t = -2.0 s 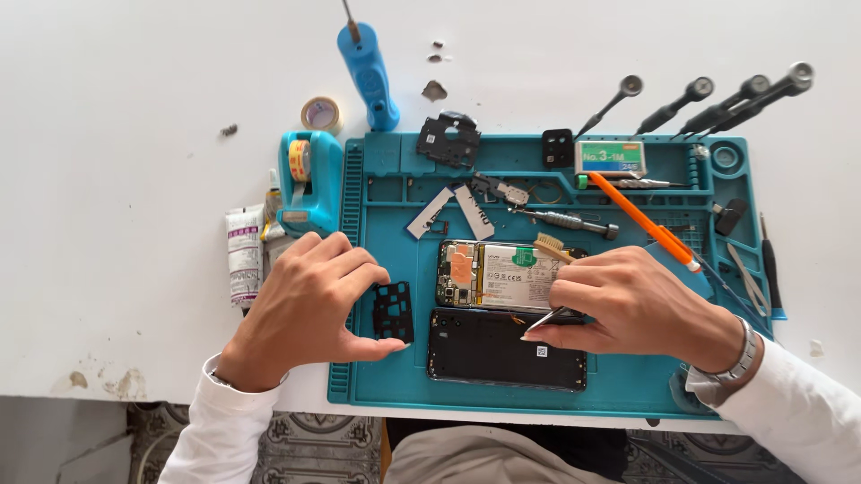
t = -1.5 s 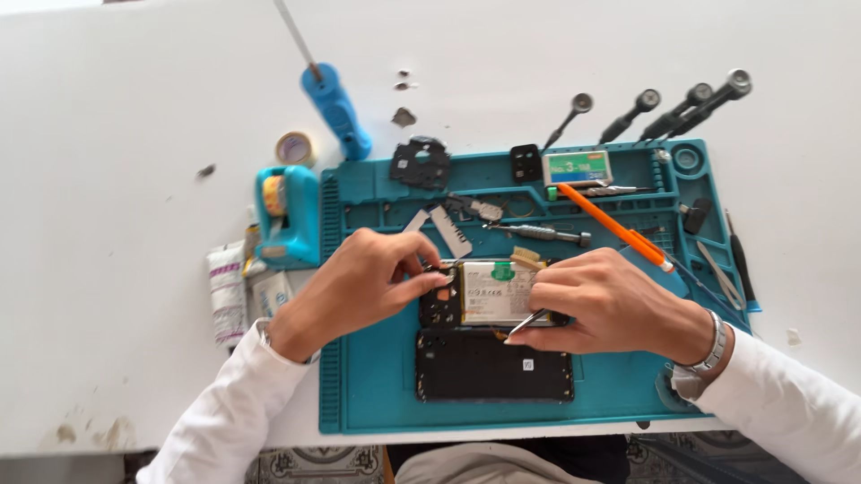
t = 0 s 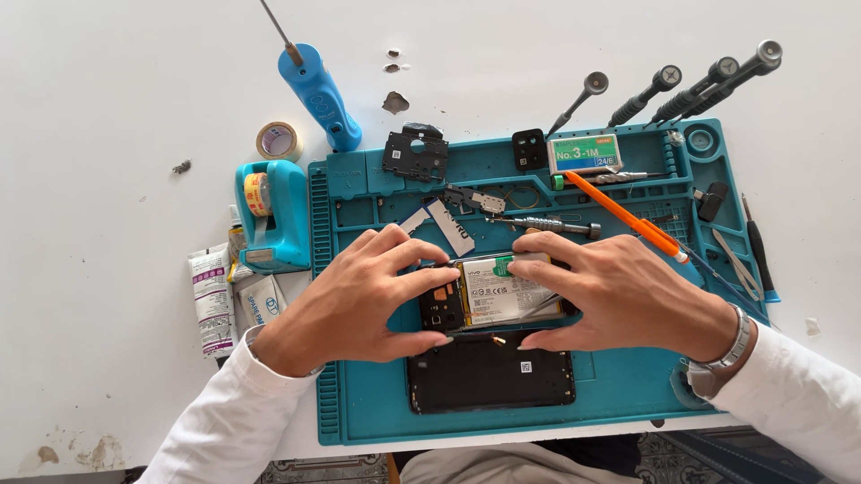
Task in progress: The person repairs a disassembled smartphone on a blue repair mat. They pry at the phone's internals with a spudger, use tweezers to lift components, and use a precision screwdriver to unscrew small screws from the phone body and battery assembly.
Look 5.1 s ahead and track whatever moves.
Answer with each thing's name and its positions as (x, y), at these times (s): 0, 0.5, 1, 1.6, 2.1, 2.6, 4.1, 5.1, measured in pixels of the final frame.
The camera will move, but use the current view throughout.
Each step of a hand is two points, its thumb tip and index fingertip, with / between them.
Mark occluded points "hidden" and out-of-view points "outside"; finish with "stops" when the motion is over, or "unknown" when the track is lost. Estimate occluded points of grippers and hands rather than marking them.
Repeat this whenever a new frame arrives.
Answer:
black plastic motherboard cover: (440, 298) (438, 308) (437, 319) stops
opened smartphone body with battery: (494, 290) (493, 299) (492, 313) stops
black phone back cover: (490, 372) (490, 372) (491, 392) (484, 396) stops
metal tweezers: (542, 307) (541, 322) (547, 333) (602, 275) (596, 284) (519, 401) (512, 406) (504, 401)
left hand: (442, 346)/(455, 276) (446, 357)/(454, 284) (448, 364)/(443, 285) (444, 364)/(441, 285) (446, 362)/(446, 286) (443, 353)/(445, 288) (403, 295)/(398, 286) (430, 335)/(428, 262)
right hand: (530, 350)/(517, 273) (533, 345)/(521, 291) (546, 357)/(533, 304) (560, 260)/(578, 253) (558, 270)/(575, 261) (505, 387)/(472, 350) (497, 388)/(473, 359) (492, 398)/(456, 348)

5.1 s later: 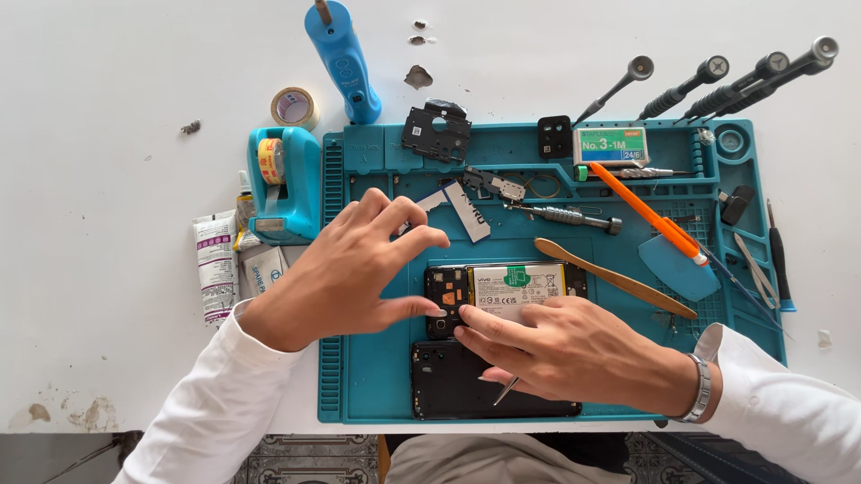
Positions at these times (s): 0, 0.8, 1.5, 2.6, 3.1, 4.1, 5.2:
left hand: (437, 319)/(441, 244) (422, 333)/(423, 257) (420, 326)/(432, 248) (432, 342)/(453, 271) (434, 337)/(455, 269) (428, 330)/(420, 265) (442, 359)/(459, 276)
right hand: (493, 387)/(461, 334) (493, 384)/(463, 334) (493, 384)/(466, 338) (499, 376)/(462, 339) (498, 370)/(461, 342) (504, 364)/(463, 337) (494, 385)/(475, 341)

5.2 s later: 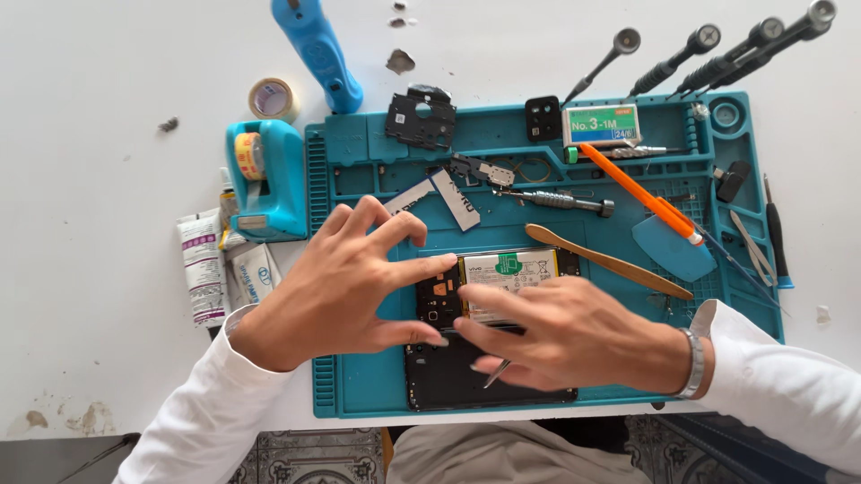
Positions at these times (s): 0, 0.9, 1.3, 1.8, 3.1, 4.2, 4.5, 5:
grey precision screwdriver: (561, 200) (561, 200) (555, 201) (555, 200) (639, 188) (647, 180) (646, 178) (585, 227)
left hand: (435, 348)/(449, 264) (452, 324)/(455, 235) (515, 234)/(513, 171) (505, 214)/(494, 200) (493, 185)/(493, 176) (494, 173)/(490, 161) (487, 159)/(485, 160) (483, 174)/(474, 198)
right hand: (489, 371)/(467, 328) (570, 191)/(593, 167) (557, 221)/(562, 196) (554, 225)/(547, 181) (584, 193)/(586, 180) (587, 176)/(597, 169) (587, 172)/(594, 167) (575, 236)/(570, 199)

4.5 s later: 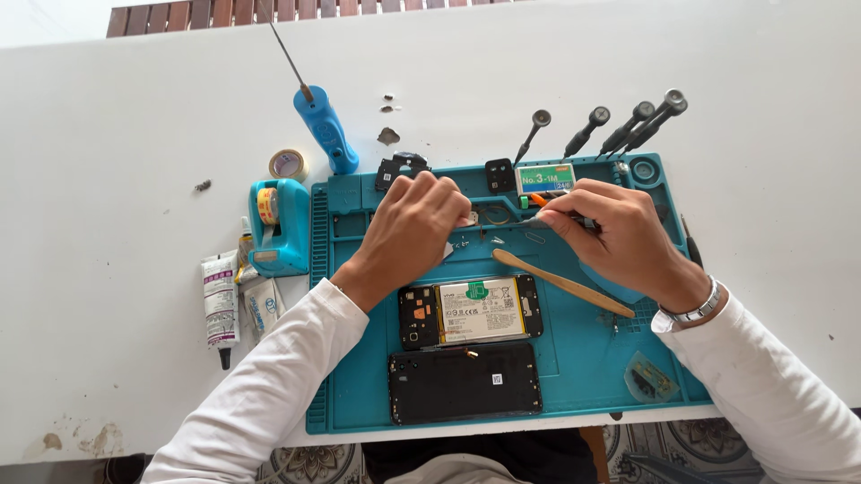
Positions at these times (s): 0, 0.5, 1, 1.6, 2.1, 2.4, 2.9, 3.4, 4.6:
grey precision screwdriver: (573, 219) (520, 255) (519, 252) (538, 249) (534, 225) (472, 291) (454, 297) (450, 296) (500, 260)
left hand: (461, 213)/(459, 214) (453, 222)/(449, 243) (459, 227)/(451, 249) (470, 238)/(461, 245) (436, 224)/(456, 218) (390, 188)/(428, 185) unknown
right hand: (541, 221)/(548, 217) (530, 270)/(523, 240) (526, 268)/(520, 240) (532, 262)/(548, 236) (522, 242)/(547, 201) (466, 310)/(477, 261) (449, 318)/(450, 275) (447, 316)/(451, 271) (493, 281)/(518, 242)

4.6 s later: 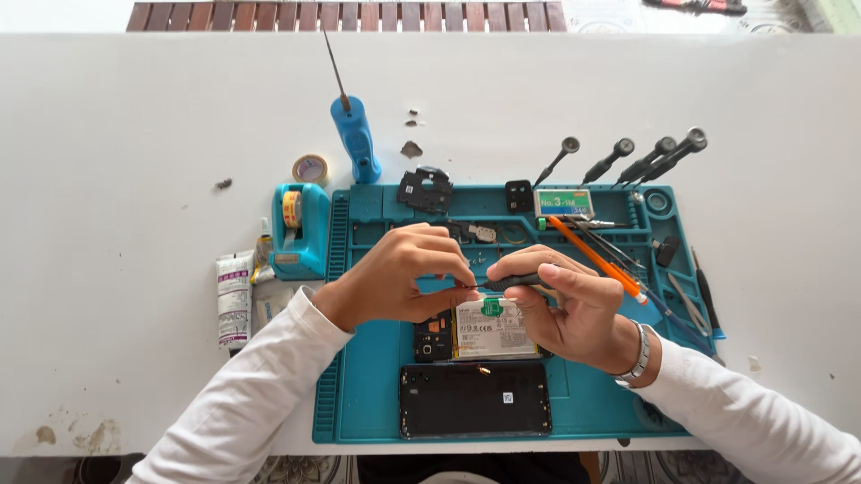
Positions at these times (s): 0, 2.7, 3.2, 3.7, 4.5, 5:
grey precision screwdriver: (522, 280) hidden hidden (625, 111) hidden hidden
left hand: (476, 301)/(466, 288) (652, 449)/(647, 408) (651, 435)/(640, 423) (534, 393)/(512, 399) (695, 415)/(707, 339) (766, 467)/(771, 448)

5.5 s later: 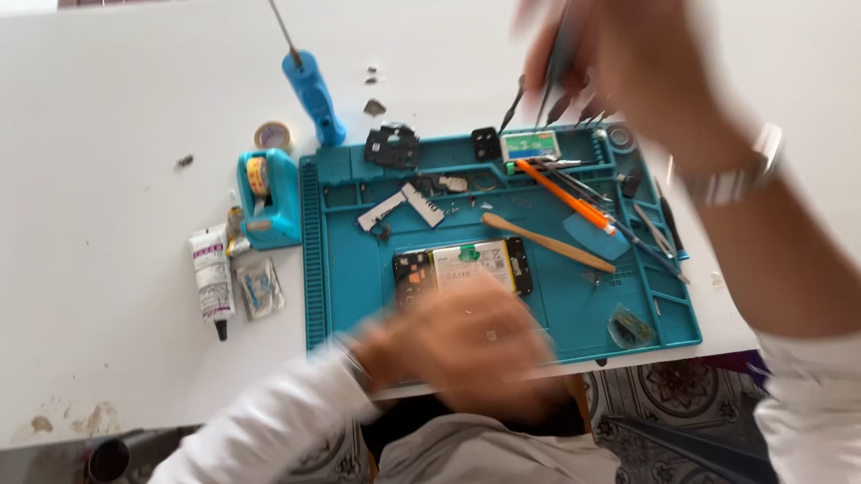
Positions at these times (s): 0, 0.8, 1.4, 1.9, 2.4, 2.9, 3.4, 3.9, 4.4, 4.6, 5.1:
grey precision screwdriver: (558, 56) (500, 191) (495, 209) (496, 226) (482, 232) (469, 230) (450, 243) (449, 243) (468, 217) (469, 218) (467, 230)
left hand: (555, 351)/(540, 345) (449, 260)/(434, 228) (455, 260)/(442, 249) (454, 265)/(442, 254) (451, 266)/(440, 254) (438, 265)/(426, 244) (439, 341)/(418, 292) (440, 342)/(418, 293) (440, 278)/(425, 267) (438, 275)/(422, 269) (439, 274)/(417, 272)
right hand: (534, 62)/(512, 50) (489, 206)/(511, 152) (484, 227)/(509, 172) (481, 248)/(510, 193) (473, 255)/(492, 202) (466, 256)/(473, 199) (452, 266)/(446, 216) (453, 263)/(448, 211) (462, 239)/(472, 172) (463, 241)/(474, 176) (463, 251)/(473, 193)

